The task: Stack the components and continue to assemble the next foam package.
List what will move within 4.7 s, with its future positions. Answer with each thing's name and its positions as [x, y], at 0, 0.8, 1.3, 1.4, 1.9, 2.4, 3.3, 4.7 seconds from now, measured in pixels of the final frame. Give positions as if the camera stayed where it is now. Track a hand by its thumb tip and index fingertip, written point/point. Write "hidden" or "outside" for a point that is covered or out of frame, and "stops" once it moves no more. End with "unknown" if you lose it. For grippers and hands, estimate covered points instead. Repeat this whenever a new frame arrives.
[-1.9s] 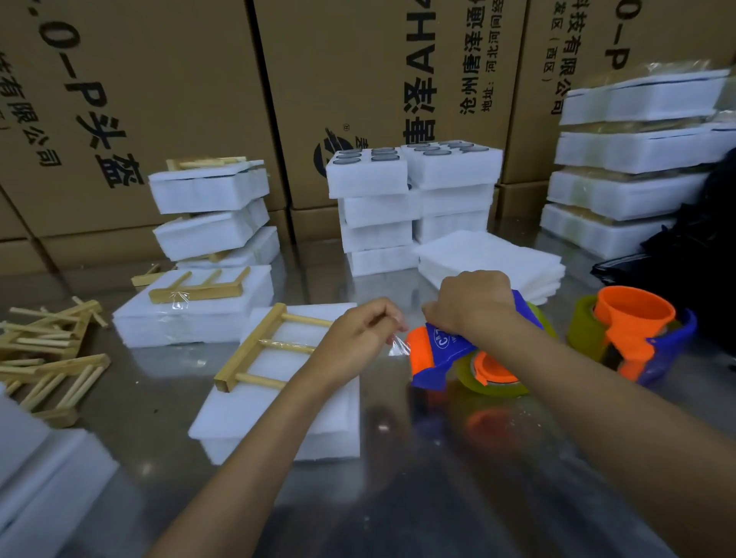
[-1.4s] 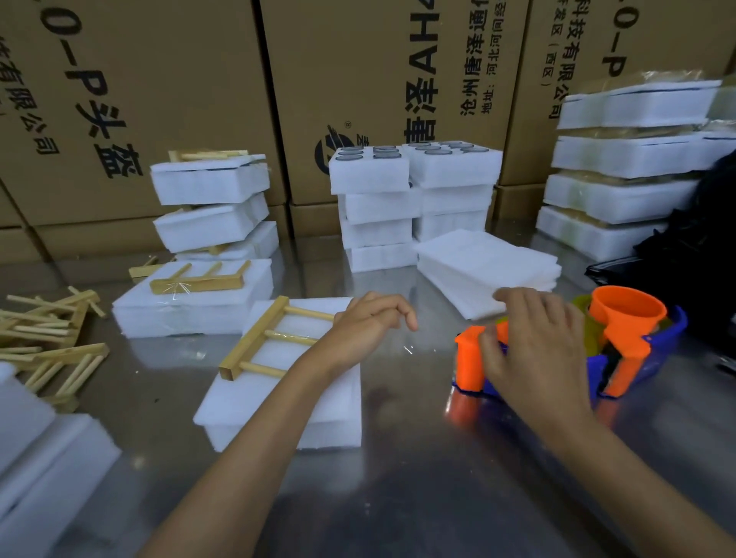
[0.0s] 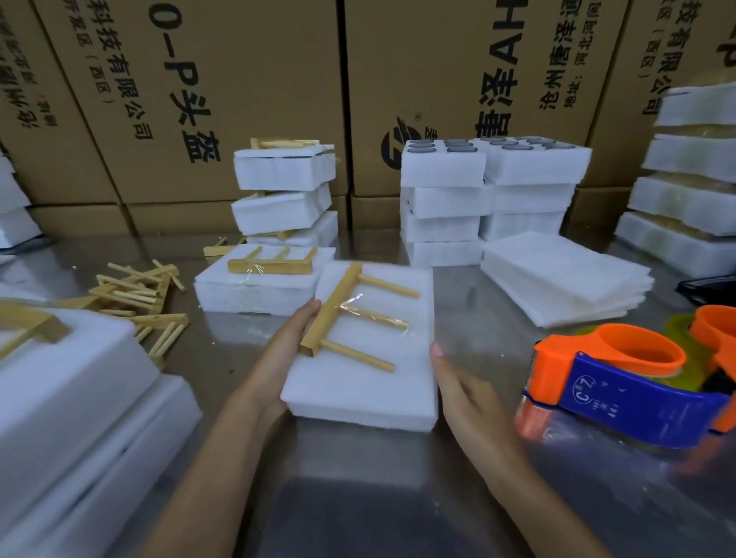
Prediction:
taped foam package with wooden frame: [366, 345] [294, 251] [255, 242] stops
foam tray with six cups: [443, 163] [443, 163] [443, 163] [443, 163] [443, 163] [447, 159] [380, 327] [376, 342]
thin white foam sheet: [566, 265] [566, 265] [566, 265] [566, 265] [566, 265] [566, 265] [566, 265] [425, 251]
left hand: [323, 299]/[345, 311] [263, 238]/[257, 237] [245, 214]/[206, 249] [251, 214]/[214, 247] [415, 192]/[393, 142] [430, 187]/[419, 159] [289, 330]/[275, 300] [270, 333]/[260, 331]
right hand: [427, 347]/[404, 371] [419, 314]/[404, 316] [414, 312]/[398, 324] [410, 314]/[396, 326] [432, 309]/[411, 318] [411, 319]/[401, 323] [421, 330]/[432, 312] [418, 259]/[420, 257]

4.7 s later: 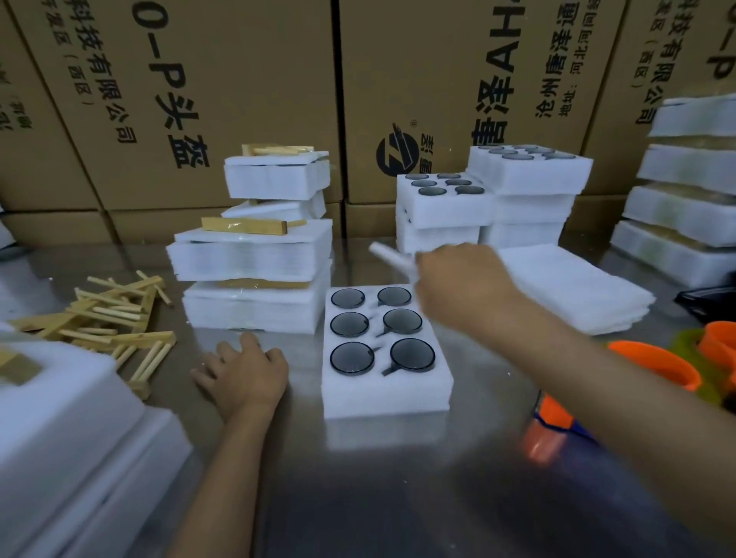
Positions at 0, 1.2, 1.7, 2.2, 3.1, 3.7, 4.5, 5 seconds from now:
blue and orange tape dispenser: [615, 385] [615, 385] [615, 385] [615, 385] [615, 385] [636, 382] [612, 375] [550, 330]
blue and orange tape dispenser: [711, 359] [711, 359] [711, 359] [711, 359] [711, 359] [711, 359] [711, 359] [702, 398]
thin white foam sheet: [431, 267] [395, 343] stops
three-peg wooden frame: hidden [118, 343] [120, 343] [170, 227] [386, 318] [437, 339] [452, 373] [452, 373]
right hand: [424, 276]/[425, 274] [203, 305]/[207, 311] [141, 342]/[153, 339] [213, 199]/[211, 188] [563, 322]/[586, 317] [684, 333]/[680, 390] [666, 299]/[618, 324] [649, 330]/[667, 352]

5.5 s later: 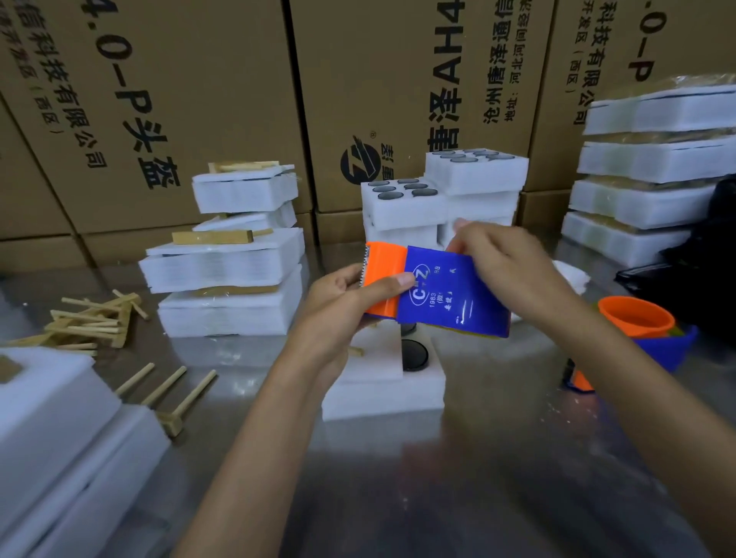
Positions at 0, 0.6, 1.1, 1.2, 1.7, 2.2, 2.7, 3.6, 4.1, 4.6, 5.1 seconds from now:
blue and orange tape dispenser: [437, 290] [412, 267] [427, 250] [433, 250] [444, 261] [441, 269] [437, 275] [501, 296] [500, 312] [514, 296] [544, 275]
thin white foam sheet: [362, 351] [362, 351] [379, 337] stops
three-peg wooden frame: [354, 343] [354, 343] [357, 318] stops
left hand: [412, 280]/[402, 275] [328, 225]/[336, 251] [340, 315]/[330, 334] [330, 291]/[319, 298] [361, 243]/[382, 233] [362, 265]/[378, 256] [348, 252]/[328, 229] [275, 320]/[285, 317] [298, 334]/[313, 320] [410, 292]/[402, 282] [411, 287]/[409, 280]
right hand: [457, 220]/[452, 261] [412, 206]/[433, 254] [425, 194]/[443, 234] [431, 195]/[449, 235] [439, 206]/[451, 242] [436, 215]/[449, 246] [438, 221]/[453, 258] [468, 246]/[498, 270] [469, 266]/[496, 286] [485, 249]/[513, 277] [514, 221]/[551, 245]

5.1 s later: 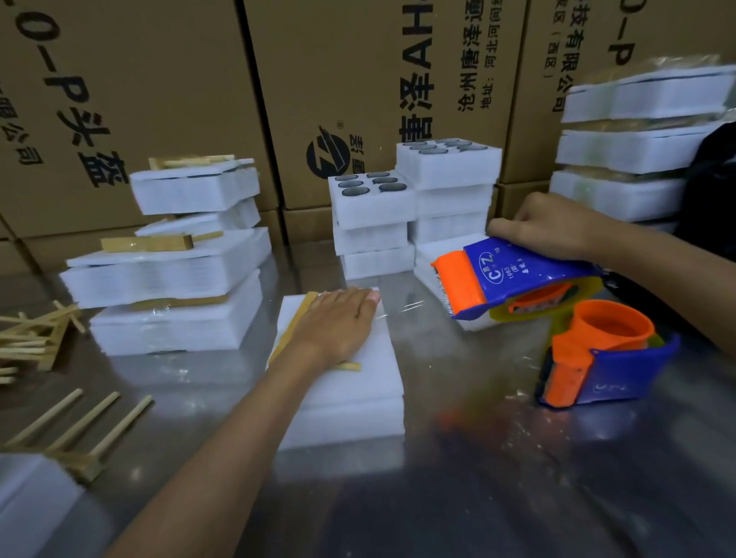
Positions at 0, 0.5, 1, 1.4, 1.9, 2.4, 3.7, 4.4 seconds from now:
blue and orange tape dispenser: [515, 280] [532, 279] [510, 285] [521, 223] [479, 254] stops
foam tray with six cups: [343, 394] [343, 394] [343, 394] [343, 394] [343, 394] [343, 394] [330, 342] [205, 210]
thin white foam sheet: [337, 350] [337, 350] [337, 350] [337, 350] [337, 350] [337, 350] [330, 307] [185, 168]
three-peg wooden frame: [311, 334] [311, 334] [311, 334] [311, 334] [311, 334] [311, 334] [316, 290] [144, 150]
left hand: [370, 295]/[372, 286] [373, 302]/[377, 304] [443, 292]/[437, 310] [432, 284]/[433, 302] [429, 308]/[442, 321] [429, 304]/[446, 319] [288, 314]/[289, 298] [129, 175]/[157, 178]
right hand: [481, 220]/[521, 248] [506, 217]/[545, 247] [479, 223]/[519, 232] [504, 166]/[546, 181] [482, 253]/[485, 233] [440, 311]/[456, 290] [365, 333]/[372, 303] [399, 306]/[372, 310]

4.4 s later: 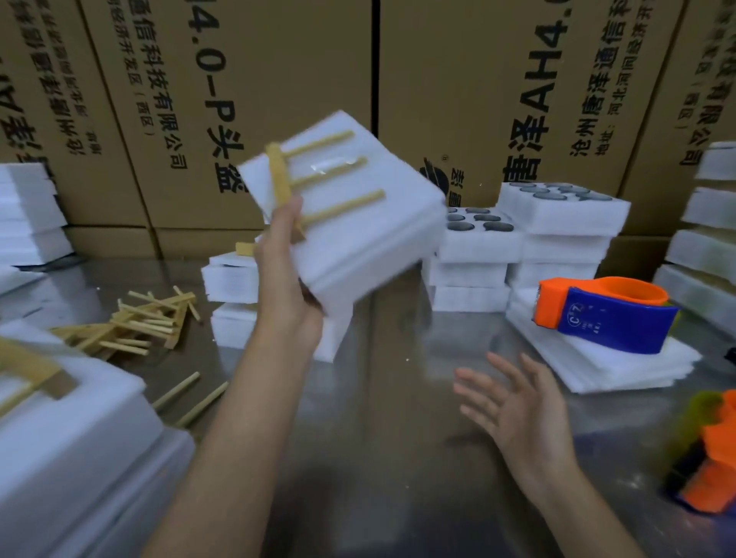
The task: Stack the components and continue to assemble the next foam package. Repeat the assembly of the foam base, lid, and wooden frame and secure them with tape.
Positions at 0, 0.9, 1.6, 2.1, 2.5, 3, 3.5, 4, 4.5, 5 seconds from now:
blue and orange tape dispenser: [605, 313] [605, 313] [605, 313] [605, 313] [598, 310] [642, 304] outside outside outside outside
foam tray with six cups: [357, 236] [282, 219] stops
thin white foam sheet: [342, 196] [284, 195] stops
three-peg wooden frame: [319, 178] [280, 186] stops
left hand: [311, 200]/[318, 202] [319, 223]/[250, 226] [305, 289]/[293, 274] [378, 375]/[389, 364] [402, 373]/[402, 366] [401, 374]/[403, 367] [402, 380]/[404, 374] [401, 380]/[404, 374] [405, 373]/[408, 368] [406, 358]/[402, 362]
right hand: [516, 355]/[480, 352] [480, 385]/[468, 390] [488, 420]/[477, 426] [527, 357]/[522, 339] [586, 312]/[606, 292] [655, 318]/[660, 298] outside outside [566, 312]/[566, 290] [481, 253]/[491, 229]

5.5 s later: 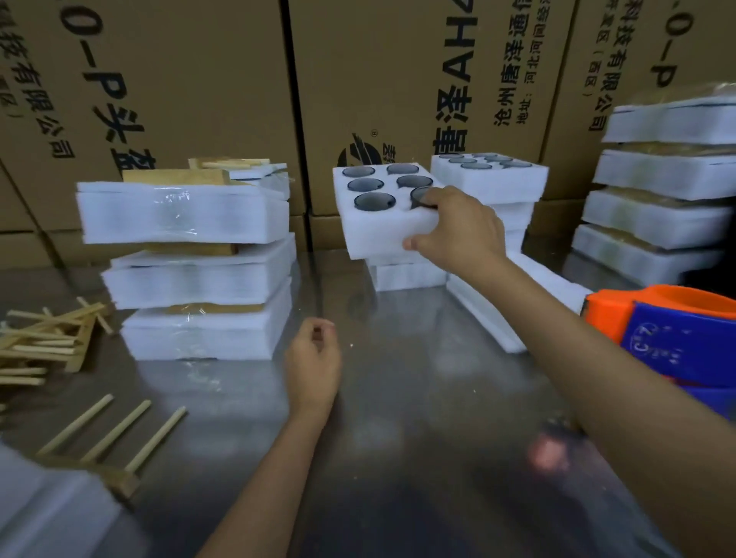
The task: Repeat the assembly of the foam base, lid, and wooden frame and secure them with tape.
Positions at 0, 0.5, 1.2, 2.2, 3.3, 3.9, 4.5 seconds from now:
blue and orange tape dispenser: [667, 334] [667, 334] [667, 334] [667, 334] [667, 334] [644, 314] [514, 318]
foam tray with six cups: [389, 209] [400, 376] [405, 374] [407, 400] stops
thin white foam sheet: [531, 288] [531, 288] [485, 268] [394, 358] [415, 368] stops
three-peg wooden frame: [109, 443] [109, 443] [109, 443] [115, 448] [410, 345] [432, 368] [432, 368]
left hand: [325, 328]/[336, 332] [314, 349]/[314, 336] [354, 366]/[361, 335] [203, 409]/[197, 406] [426, 344]/[449, 316] [542, 328]/[534, 285] [451, 307]/[473, 311]
right hand: [406, 239]/[412, 199] [427, 422]/[424, 395] [458, 265]/[459, 269] [386, 332]/[390, 315] [514, 305]/[496, 293] [711, 264]/[693, 307] [554, 247]/[560, 302]

